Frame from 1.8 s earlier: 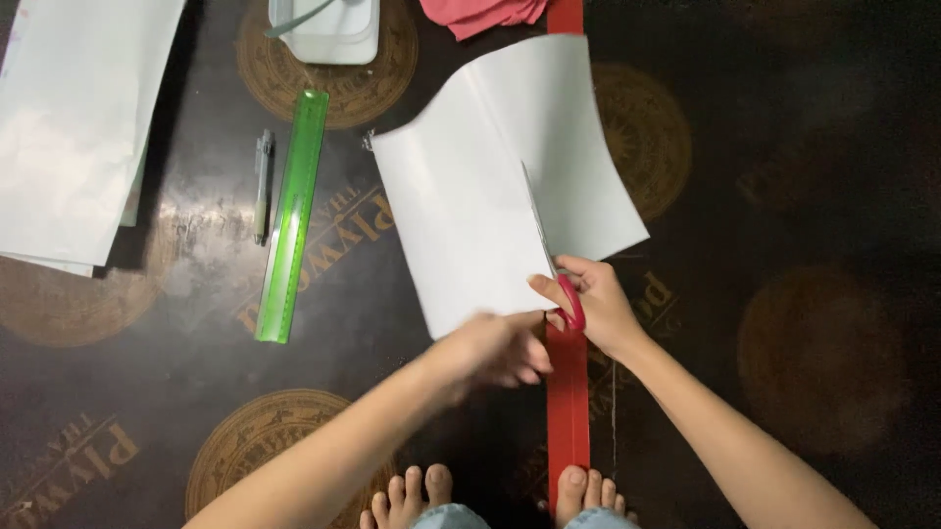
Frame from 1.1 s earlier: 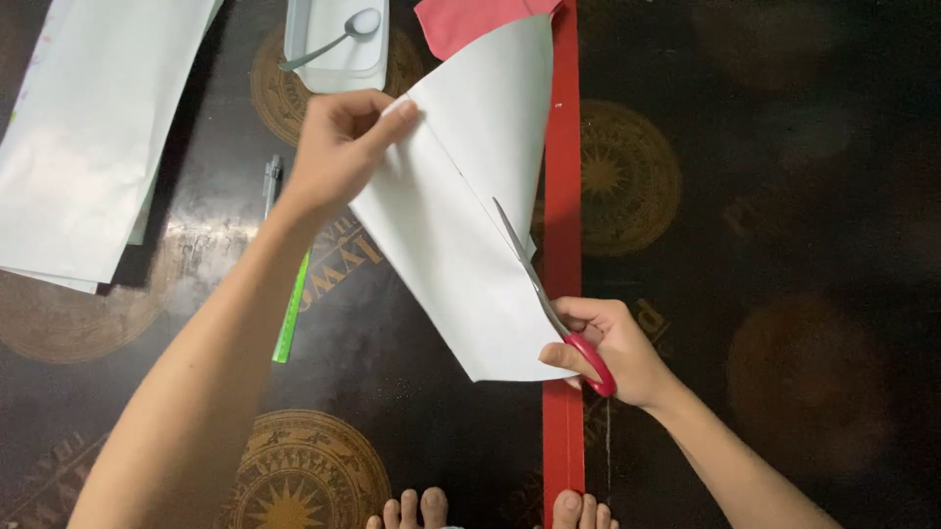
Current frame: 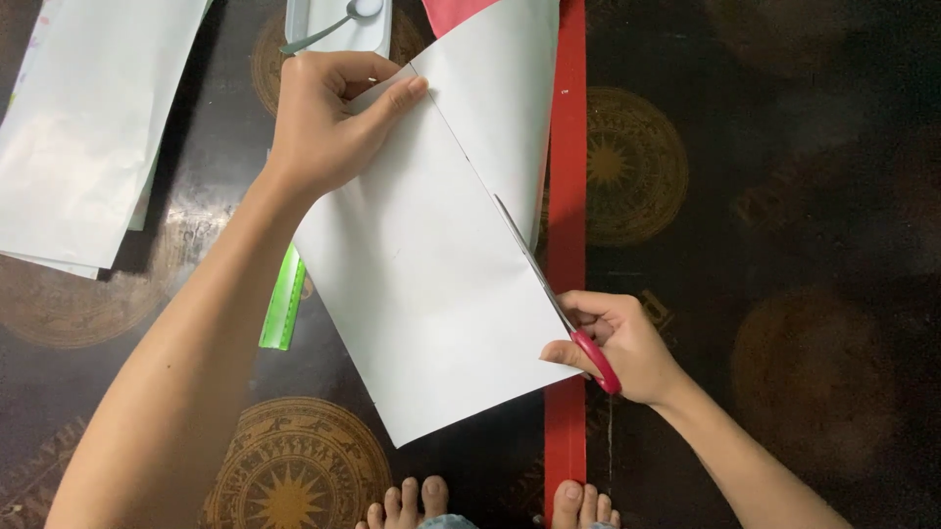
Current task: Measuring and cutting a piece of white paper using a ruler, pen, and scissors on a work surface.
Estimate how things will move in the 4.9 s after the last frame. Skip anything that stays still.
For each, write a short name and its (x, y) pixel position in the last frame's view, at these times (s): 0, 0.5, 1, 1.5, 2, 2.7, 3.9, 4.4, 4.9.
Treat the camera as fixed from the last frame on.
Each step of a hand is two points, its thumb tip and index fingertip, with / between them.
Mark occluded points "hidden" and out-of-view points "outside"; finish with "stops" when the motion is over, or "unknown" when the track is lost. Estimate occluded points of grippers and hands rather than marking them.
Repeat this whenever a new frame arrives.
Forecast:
left hand: (420, 83)/(410, 110) (419, 80)/(412, 109) (420, 79)/(411, 110) (420, 78)/(411, 112) (422, 80)/(412, 109) (423, 79)/(413, 110) (442, 91)/(434, 115) stops
right hand: (539, 353)/(530, 325) (538, 352)/(532, 329) (541, 349)/(531, 322) (538, 350)/(543, 343) (535, 351)/(545, 346) (539, 349)/(540, 340) (536, 348)/(536, 332) stops

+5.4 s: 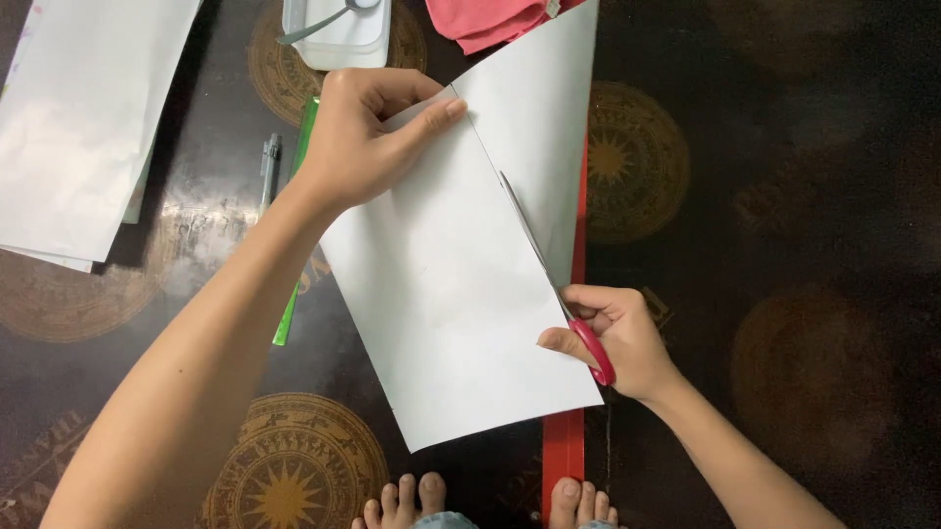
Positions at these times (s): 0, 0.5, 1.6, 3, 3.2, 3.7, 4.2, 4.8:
white paper sheet: (473, 235) (473, 240) (471, 242) (479, 254) (479, 253) (478, 256) (477, 258) (502, 251)
left hand: (459, 104)/(444, 131) (463, 105)/(451, 127) (467, 108)/(464, 127) (482, 121)/(479, 143) (482, 120)/(478, 143) (480, 118)/(474, 146) (472, 113)/(466, 144) (485, 127)/(477, 146)

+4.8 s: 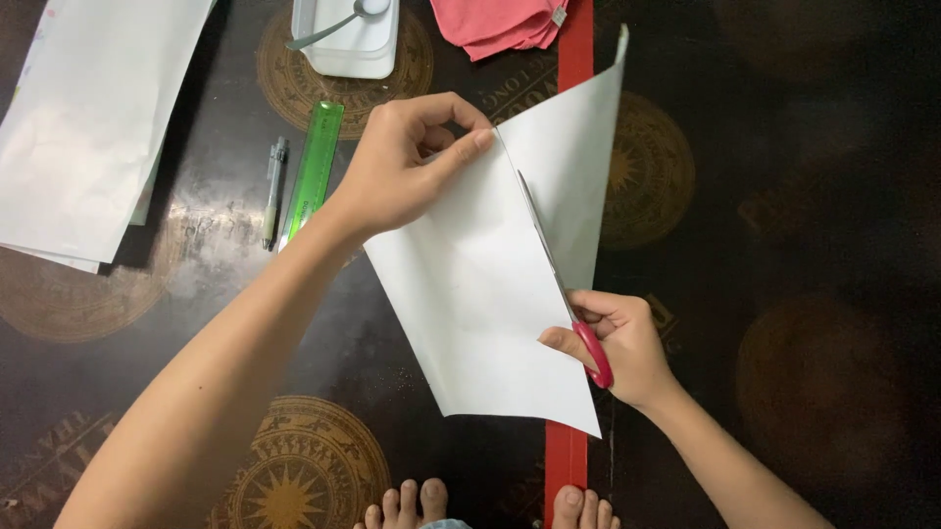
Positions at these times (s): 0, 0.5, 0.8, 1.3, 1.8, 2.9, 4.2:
white paper sheet: (507, 257) (509, 262) (509, 259) (508, 260) (507, 261) (515, 272) (518, 278)
left hand: (493, 134)/(484, 153) (497, 136)/(487, 159) (494, 137)/(485, 158) (494, 136)/(485, 158) (495, 135)/(486, 158) (501, 162)/(504, 172) (508, 170)/(512, 179)

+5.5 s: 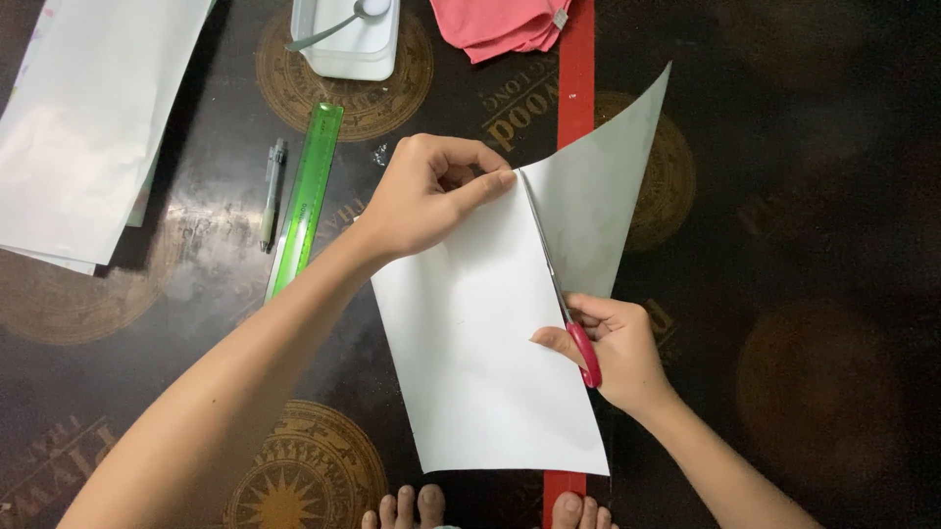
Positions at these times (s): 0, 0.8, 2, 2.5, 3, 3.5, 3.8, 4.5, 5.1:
white paper sheet: (515, 291) (514, 296) (502, 323) (500, 325) (503, 320) (502, 321) (503, 320) (508, 330) (509, 318)
left hand: (504, 177)/(514, 185) (507, 184)/(518, 188) (514, 193)/(526, 199) (515, 193)/(528, 199) (512, 195)/(526, 201) (511, 195)/(525, 202) (510, 196)/(523, 202) (520, 205)/(532, 211) (518, 204)/(528, 199)

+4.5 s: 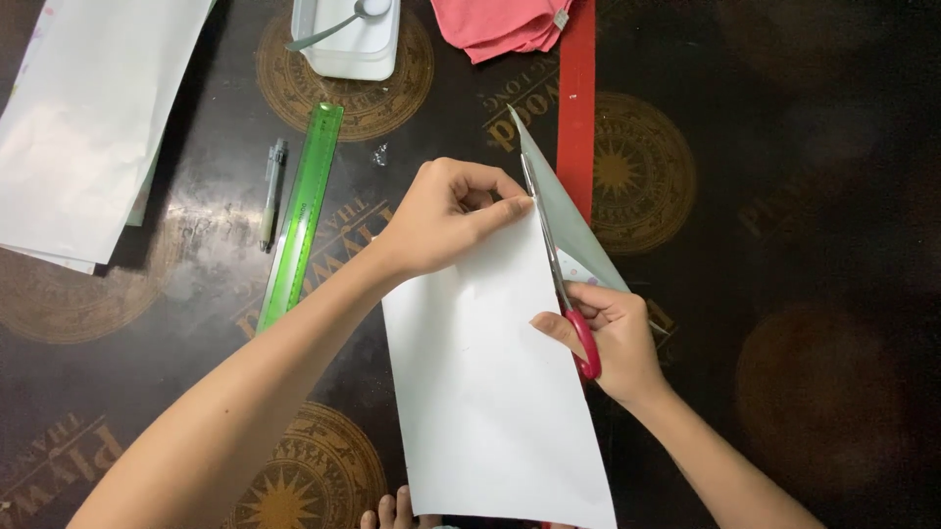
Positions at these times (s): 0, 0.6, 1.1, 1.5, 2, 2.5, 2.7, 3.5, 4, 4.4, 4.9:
white paper sheet: (507, 331) (509, 319) (515, 309) (513, 322) (515, 317) (510, 317) stops
left hand: (520, 206)/(532, 211) (518, 205)/(528, 200) (521, 202)/(527, 184) (522, 232)/(532, 221) (509, 223)/(523, 200) (519, 225)/(510, 181) (509, 212)/(502, 184) (513, 210)/(499, 188) (513, 207)/(496, 197) (518, 207)/(497, 201) (517, 207)/(501, 189)
right hand: (531, 318)/(536, 309) (530, 317)/(534, 306) (538, 330)/(543, 318) (540, 342)/(539, 324) (544, 344)/(543, 319) (543, 340)/(543, 312) (541, 343)/(544, 310) (531, 340)/(538, 314) stops

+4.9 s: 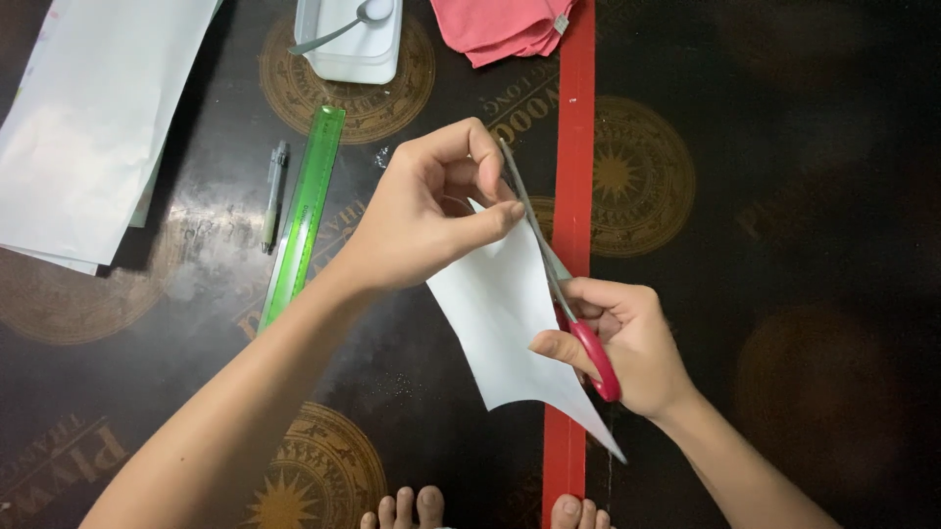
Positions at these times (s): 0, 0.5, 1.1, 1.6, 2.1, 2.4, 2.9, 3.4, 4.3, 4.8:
red-handled scissors: (560, 295) (560, 292) (573, 304) (564, 313) (568, 309) (568, 309) (553, 302) (552, 286) stops
white paper sheet: (510, 312) (513, 311) (465, 302) (480, 330) (474, 320) (478, 322) (477, 338) (482, 339) (491, 324) (480, 314)
left hand: (517, 210)/(502, 192) (519, 205)/(475, 196) (464, 219)/(483, 177) (456, 245)/(495, 226) (471, 217)/(487, 199) (463, 213)/(467, 197) (439, 236)/(454, 231) (446, 282)/(469, 237) (462, 265)/(472, 182) (477, 265)/(490, 230)
right hand: (529, 342)/(536, 320) (542, 345)/(537, 328) (566, 354)/(554, 331) (556, 357)/(547, 331) (563, 359)/(554, 335) (559, 358)/(556, 334) (550, 346)/(547, 328) (557, 329)/(548, 312) (557, 323)/(545, 301) (564, 336)/(551, 309)

